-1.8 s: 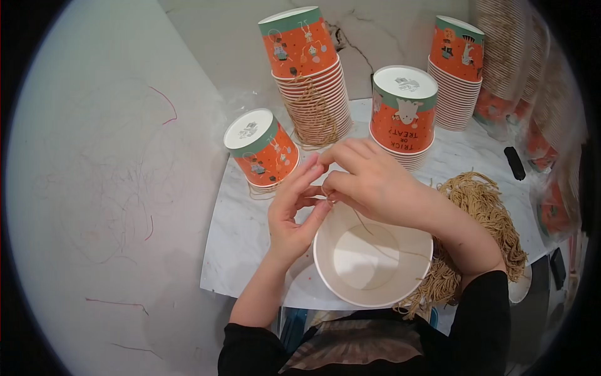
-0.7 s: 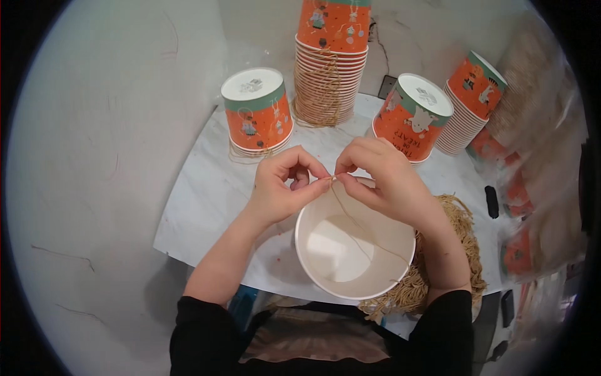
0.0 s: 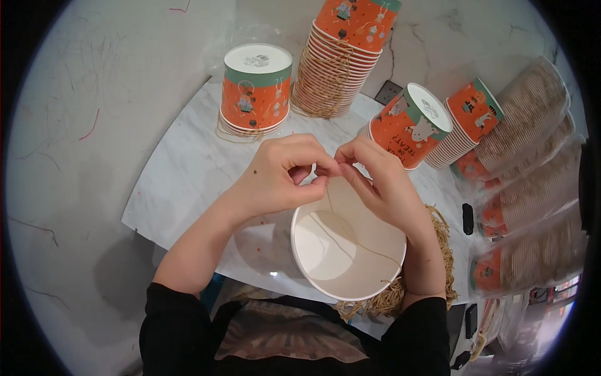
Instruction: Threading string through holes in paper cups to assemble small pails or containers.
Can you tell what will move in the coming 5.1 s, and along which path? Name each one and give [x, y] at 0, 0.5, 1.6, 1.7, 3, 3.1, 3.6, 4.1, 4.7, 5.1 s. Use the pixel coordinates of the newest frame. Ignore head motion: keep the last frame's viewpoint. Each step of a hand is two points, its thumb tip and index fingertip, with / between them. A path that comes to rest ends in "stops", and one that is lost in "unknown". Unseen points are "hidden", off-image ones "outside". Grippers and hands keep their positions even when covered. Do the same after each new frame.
orange Halloween paper cup: [348, 238] [346, 240] [346, 255] [345, 255] [346, 255] [346, 256] [343, 257] [343, 257] [340, 252] [338, 252]
left hand: [318, 181]/[329, 175] [317, 182]/[319, 175] [322, 180]/[320, 194] [322, 176]/[321, 192] [331, 189]/[331, 186] [329, 187]/[331, 185] [331, 180]/[334, 186] [333, 178]/[334, 187] [327, 172]/[327, 181] [322, 172]/[322, 180]
right hand: [343, 171]/[344, 163] [340, 179]/[345, 171] [343, 198]/[347, 185] [341, 196]/[342, 185] [350, 191]/[353, 183] [350, 191]/[355, 184] [349, 191]/[357, 185] [347, 190]/[355, 183] [340, 192]/[347, 182] [333, 194]/[341, 182]

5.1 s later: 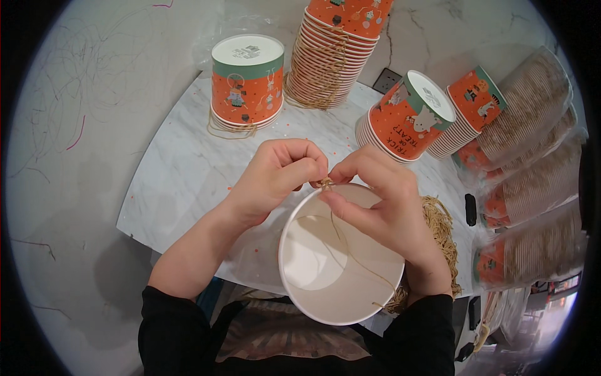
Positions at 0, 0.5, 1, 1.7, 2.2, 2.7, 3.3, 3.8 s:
left hand: [321, 168]/[322, 177] [322, 168]/[324, 172] [324, 159]/[328, 164] [324, 169]/[326, 153] [315, 149]/[324, 141] [307, 163]/[321, 137] [336, 181]/[341, 175] [338, 181]/[339, 175]
right hand: [334, 193]/[342, 179] [330, 196]/[337, 185] [334, 192]/[338, 182] [346, 181]/[352, 173] [352, 187]/[338, 165] [349, 186]/[344, 174] [357, 177]/[359, 166] [361, 177]/[364, 169]

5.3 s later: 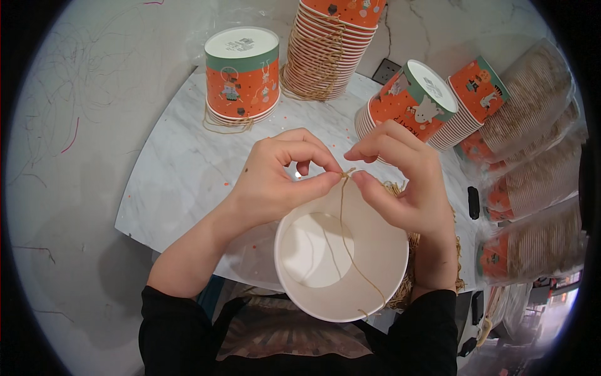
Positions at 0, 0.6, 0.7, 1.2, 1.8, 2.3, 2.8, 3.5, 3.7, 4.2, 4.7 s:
orange Halloween paper cup: [341, 247] [341, 249] [341, 249] [338, 254] [338, 252] [338, 252] [342, 252] [344, 254] [343, 253] [352, 258] [349, 259]
tan twine string: [349, 250] [357, 244] [357, 244] [372, 231] [390, 228] [396, 230] [396, 230] [398, 224] [390, 227] [355, 177] [402, 235]
left hand: [330, 181]/[335, 175] [329, 176]/[331, 174] [328, 177]/[331, 174] [332, 177]/[331, 172] [332, 178]/[331, 173] [333, 175]/[332, 171] [334, 181]/[329, 180] [332, 183]/[329, 182] [329, 184]/[328, 184] [331, 190]/[330, 189] [332, 191]/[330, 190]
right hand: [364, 176]/[365, 163] [366, 172]/[357, 158] [365, 172]/[355, 158] [363, 174]/[349, 153] [355, 169]/[357, 162] [354, 182]/[351, 163] [356, 185]/[358, 173] [363, 178]/[366, 169] [363, 181]/[363, 170] [375, 169]/[373, 158] [361, 180]/[360, 173]

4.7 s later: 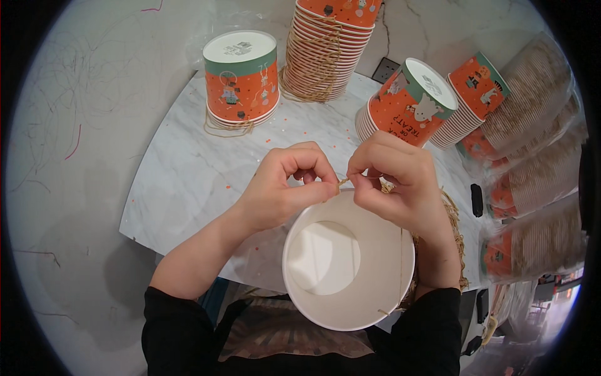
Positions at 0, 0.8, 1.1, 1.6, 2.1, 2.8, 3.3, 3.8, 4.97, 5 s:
orange Halloween paper cup: [348, 259] [347, 253] [347, 247] [345, 246] [345, 248] [346, 250] [345, 254] [350, 237] [372, 80] [371, 82]
tan twine string: [401, 235] [398, 232] [394, 233] [396, 236] [400, 205] [380, 162] [380, 160] [368, 139] hidden hidden
left hand: [331, 192]/[328, 192] [322, 186]/[322, 187] [335, 170]/[336, 168] [328, 172]/[327, 171] [325, 171]/[324, 174] [318, 179]/[325, 182] [319, 179]/[329, 186] [299, 308]/[329, 283] [322, 192]/[311, 153] [325, 194]/[318, 158]
right hand: [359, 181]/[358, 174] [356, 171]/[357, 163] [356, 173]/[354, 163] [355, 176]/[347, 161] [401, 146]/[413, 136] [394, 157]/[403, 147] [394, 149]/[399, 138] [391, 137]/[388, 129] [430, 193]/[452, 77] [433, 192]/[456, 78]

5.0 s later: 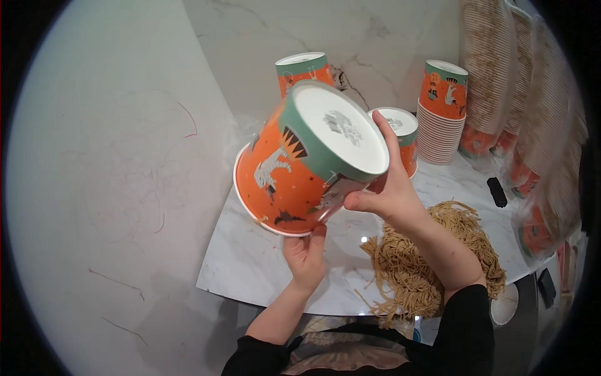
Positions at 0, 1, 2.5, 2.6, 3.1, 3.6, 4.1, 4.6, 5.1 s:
orange Halloween paper cup: [309, 159] [325, 183] [256, 154] [262, 160] [261, 168] stops
orange Halloween paper cup: [399, 137] [399, 137] [399, 137] [399, 137] [387, 145] [389, 142] [305, 124] [305, 191] [322, 198]
left hand: [316, 230]/[305, 210] [261, 238]/[275, 208] [260, 168]/[232, 152] [266, 173]/[236, 156] [263, 183]/[239, 167] [263, 193]/[227, 175] [269, 204]/[270, 175] [283, 216]/[280, 202] [297, 223]/[290, 206]
right hand: [339, 202]/[376, 116] [382, 223]/[353, 121] [386, 146]/[386, 137] [388, 152]/[389, 142] [394, 145]/[395, 135] [400, 129]/[403, 123] [365, 166]/[369, 163] [388, 209]/[387, 200] [408, 235]/[415, 228]

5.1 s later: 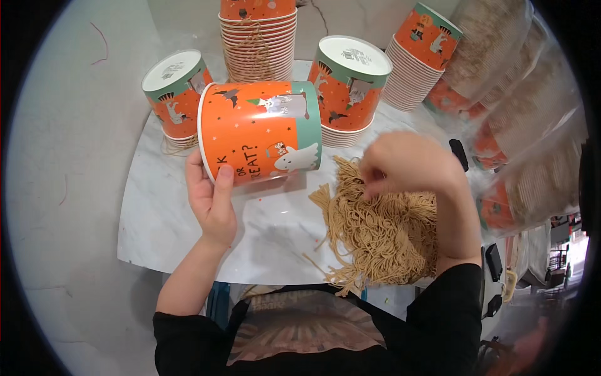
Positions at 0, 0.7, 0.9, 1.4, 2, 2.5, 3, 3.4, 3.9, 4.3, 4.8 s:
orange Halloween paper cup: [259, 132] [279, 146] [286, 148] [277, 143] [254, 137] [253, 133] [254, 132] [274, 141] [260, 168] [241, 142] [242, 147]
tan twine string: hidden hidden [403, 131] [354, 63] [262, 170] [258, 186] [254, 171] [332, 98] [274, 161] [271, 194] [266, 193]
left hand: [226, 169]/[215, 144] [246, 180]/[232, 144] [250, 180]/[238, 144] [256, 178]/[236, 127] [261, 186]/[262, 167] [239, 172]/[243, 175] [234, 171]/[240, 179] [246, 166]/[236, 128] [236, 181]/[252, 138] [254, 189]/[248, 126] [241, 177]/[247, 127]
right hand: [371, 189]/[379, 181] [393, 171]/[392, 168] [406, 89]/[400, 87] unknown

